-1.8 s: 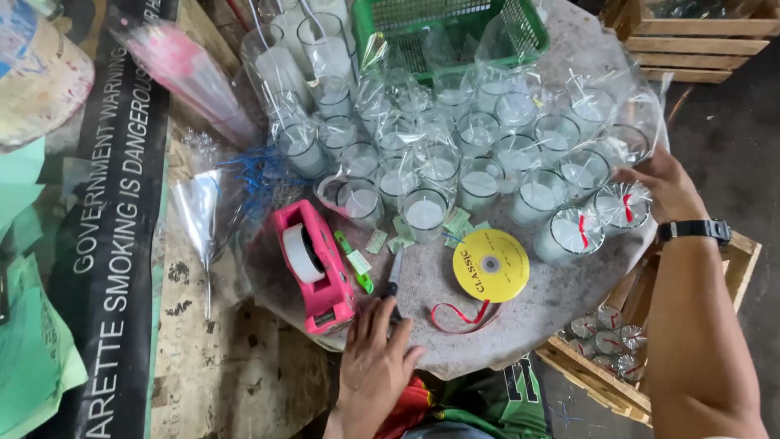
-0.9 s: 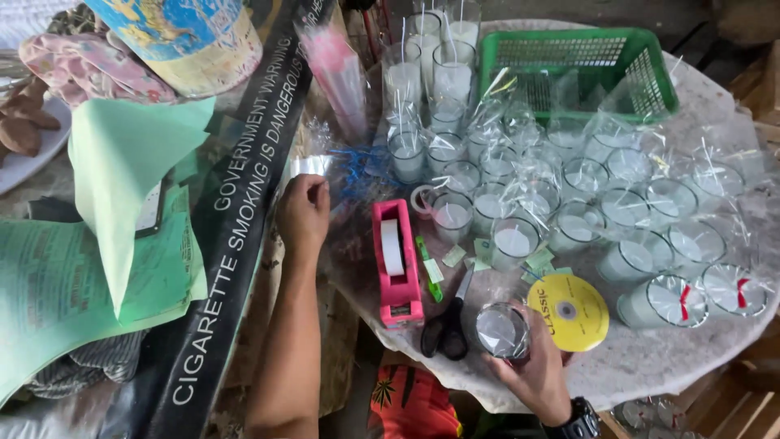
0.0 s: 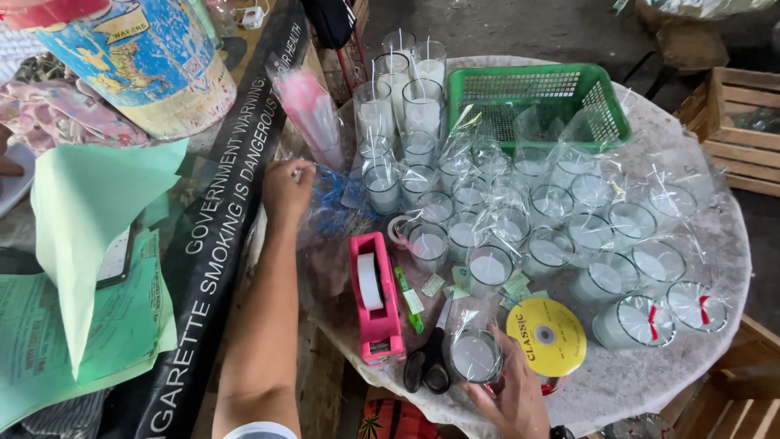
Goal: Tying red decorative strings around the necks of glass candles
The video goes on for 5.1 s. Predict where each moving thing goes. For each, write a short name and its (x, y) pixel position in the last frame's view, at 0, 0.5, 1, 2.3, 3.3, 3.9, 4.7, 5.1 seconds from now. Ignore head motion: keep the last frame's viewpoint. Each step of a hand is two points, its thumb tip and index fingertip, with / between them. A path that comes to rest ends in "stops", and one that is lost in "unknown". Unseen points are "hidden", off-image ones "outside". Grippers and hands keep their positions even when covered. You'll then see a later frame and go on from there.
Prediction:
glass candle in clear cellophane: (474, 354) (473, 354) (472, 360) (472, 360) (472, 360) (472, 360) (477, 369) (478, 373)
thin blue string: (305, 178) (250, 115) (330, 224) (441, 353) (443, 370) (433, 366) (431, 381) (433, 414)
left hand: (309, 169)/(310, 169) (222, 118)/(233, 115) (322, 228)/(325, 234) (448, 357)/(447, 352) (443, 374)/(449, 373) (442, 385)/(442, 328) (467, 400)/(462, 336) (471, 379)/(462, 349)
right hand: (461, 383)/(494, 327) (460, 384)/(494, 330) (528, 391)/(539, 351) (509, 358)/(492, 338) (514, 384)/(512, 381) (553, 369)/(545, 335) (489, 366)/(486, 361) (479, 375)/(481, 354)

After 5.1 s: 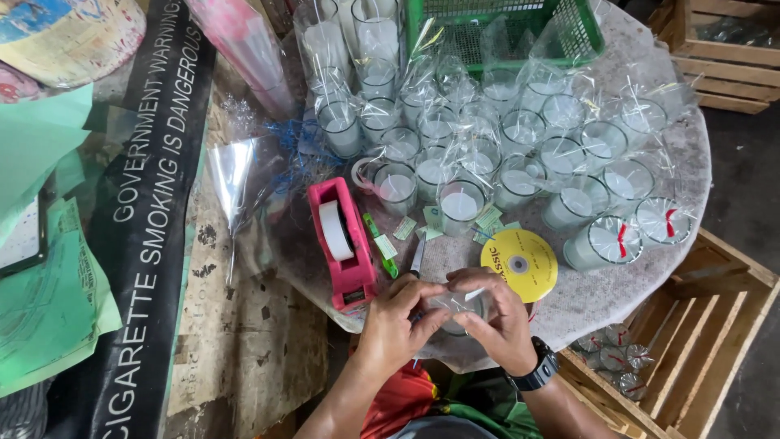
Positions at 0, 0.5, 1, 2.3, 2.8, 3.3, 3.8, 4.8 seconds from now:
thin blue string: (416, 354) hidden hidden (410, 363) (416, 361) (422, 359) (424, 359) (432, 358)
left hand: (451, 316)/(440, 288) (463, 327)/(452, 291) (460, 314)/(447, 288) (465, 302)/(457, 303) (465, 299)/(450, 296) (457, 294)/(455, 294) (457, 290)/(449, 292) (456, 301)/(457, 297)
right hand: (459, 312)/(460, 290) (490, 288)/(467, 291) (471, 297)/(464, 293) (478, 322)/(472, 279) (485, 304)/(479, 292) (474, 309)/(476, 291) (475, 313)/(474, 288) (468, 307)/(467, 285)

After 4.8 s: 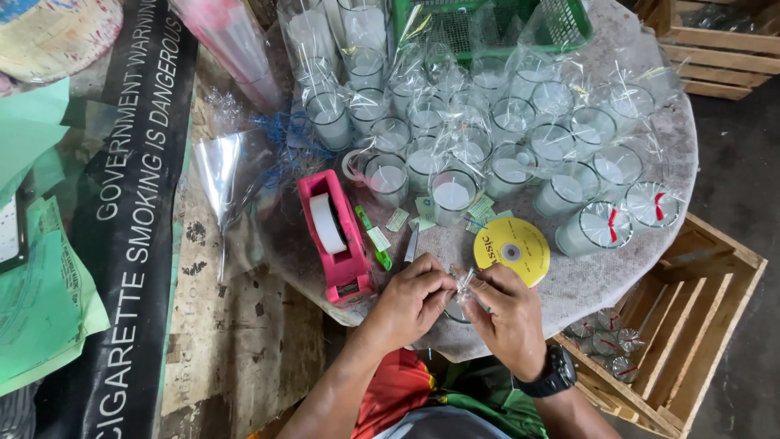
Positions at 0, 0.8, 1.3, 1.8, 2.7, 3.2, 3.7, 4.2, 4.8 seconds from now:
glass candle in clear cellophane: (462, 299) (466, 310) (497, 305) (492, 298) (451, 278) (483, 232) (469, 230) (471, 240) (470, 259)
thin blue string: (429, 346) (529, 223) (506, 260) (513, 270) (514, 298) (525, 304) (499, 268) (493, 273) (454, 280)
left hand: (452, 290)/(453, 285) (527, 226)/(527, 211) (502, 251)/(483, 234) (482, 262)/(477, 259) (502, 320)/(505, 322) (491, 278)/(485, 284) (504, 298)/(501, 309) (494, 324)/(491, 324) (434, 287)/(439, 312)
right hand: (464, 295)/(463, 273) (484, 309)/(476, 312) (506, 306)/(483, 297) (510, 298)/(509, 287) (525, 250)/(503, 256) (532, 227)/(515, 233) (511, 221)/(492, 220) (501, 226)/(493, 236) (473, 247)/(478, 250)

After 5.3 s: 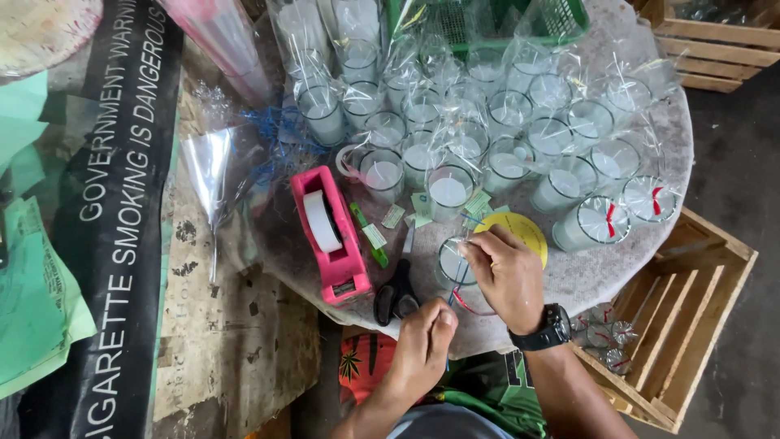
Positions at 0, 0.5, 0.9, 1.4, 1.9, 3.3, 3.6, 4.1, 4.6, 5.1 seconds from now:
thin blue string: (458, 283) (456, 303) (453, 239) (467, 229) (459, 232) (469, 263) (470, 264) (471, 271) (469, 269) (475, 246)
left hand: (448, 315)/(447, 333) (451, 316)/(457, 340) (393, 231)/(377, 200) (453, 256)/(450, 257) (463, 241)/(453, 236) (442, 252)/(429, 249) (441, 240)/(425, 243) (420, 217)/(411, 203) (448, 242)/(445, 238) (449, 253)/(450, 255)
right hand: (463, 244)/(468, 246) (474, 272)/(457, 267) (459, 252)/(460, 257) (465, 247)/(467, 256) (473, 250)/(470, 258) (535, 292)/(527, 302) (525, 297)/(517, 314) (488, 359)/(487, 356) (487, 287)/(476, 288) (480, 251)/(475, 264)

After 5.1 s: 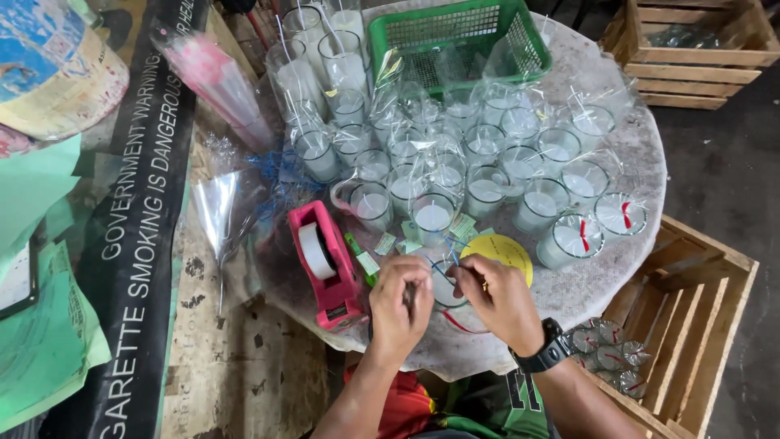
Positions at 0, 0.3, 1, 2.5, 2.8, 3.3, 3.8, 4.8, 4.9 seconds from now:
thin blue string: (450, 262) (441, 258) (431, 257) (453, 283) (457, 287) (447, 283) (420, 294) (478, 290) (475, 291)
black-handled scissors: (398, 318) (398, 318) (398, 318) (398, 318) (398, 318) (396, 297) (390, 356) (446, 348) (447, 344)
left hand: (427, 270)/(429, 272) (438, 268)/(425, 267) (451, 262)/(447, 260) (421, 243)/(414, 238) (413, 230)/(410, 236) (392, 326)/(395, 300) (390, 390)/(383, 342) (453, 399)/(458, 362) (454, 391)/(460, 359)
right hand: (458, 268)/(455, 280) (458, 264)/(456, 281) (459, 277)/(457, 276) (520, 318)/(514, 329) (515, 316)/(509, 328) (468, 301)/(466, 287) (429, 298)/(429, 295) (522, 285)/(511, 293) (531, 286)/(521, 294)

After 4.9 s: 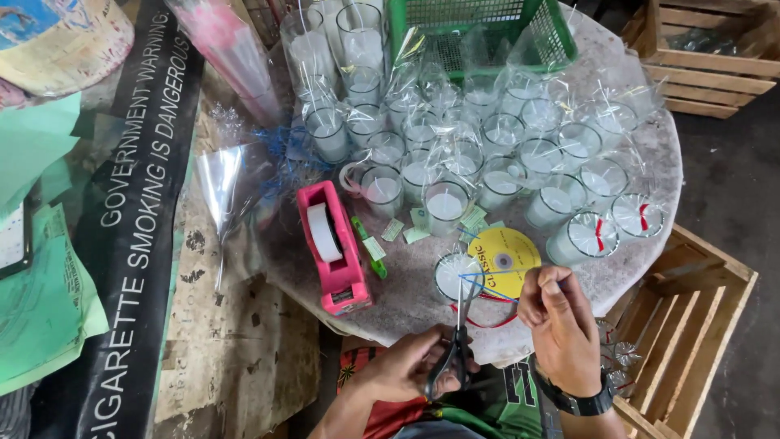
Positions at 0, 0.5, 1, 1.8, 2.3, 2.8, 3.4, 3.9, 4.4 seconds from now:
thin blue string: (486, 285) (490, 288) (464, 279) stops
black-handled scissors: (458, 338) (458, 335) (450, 337) (423, 293) stops
yellow ribbon spool: (503, 262) (503, 262) (503, 262) (503, 262) (503, 262) (503, 262) (517, 335) stops
red ribbon: (487, 326) (487, 326) (487, 326) (504, 331) (466, 337) (525, 324) (475, 248) (474, 275) (494, 291)
left hand: (460, 385)/(468, 353) (462, 376)/(466, 350) (442, 374)/(440, 342) (476, 343)/(480, 334) (434, 357)/(449, 361) (462, 330)/(463, 334) (441, 239)/(434, 241) (444, 279)/(441, 275) (470, 297)/(469, 297)
right hand: (550, 284)/(539, 291) (572, 306)/(565, 310) (597, 335)/(587, 333) (490, 354)/(491, 351) (496, 331)/(497, 328) (477, 328)/(473, 310) (477, 232)/(476, 231) (494, 270)/(490, 269) (480, 300)/(486, 297)

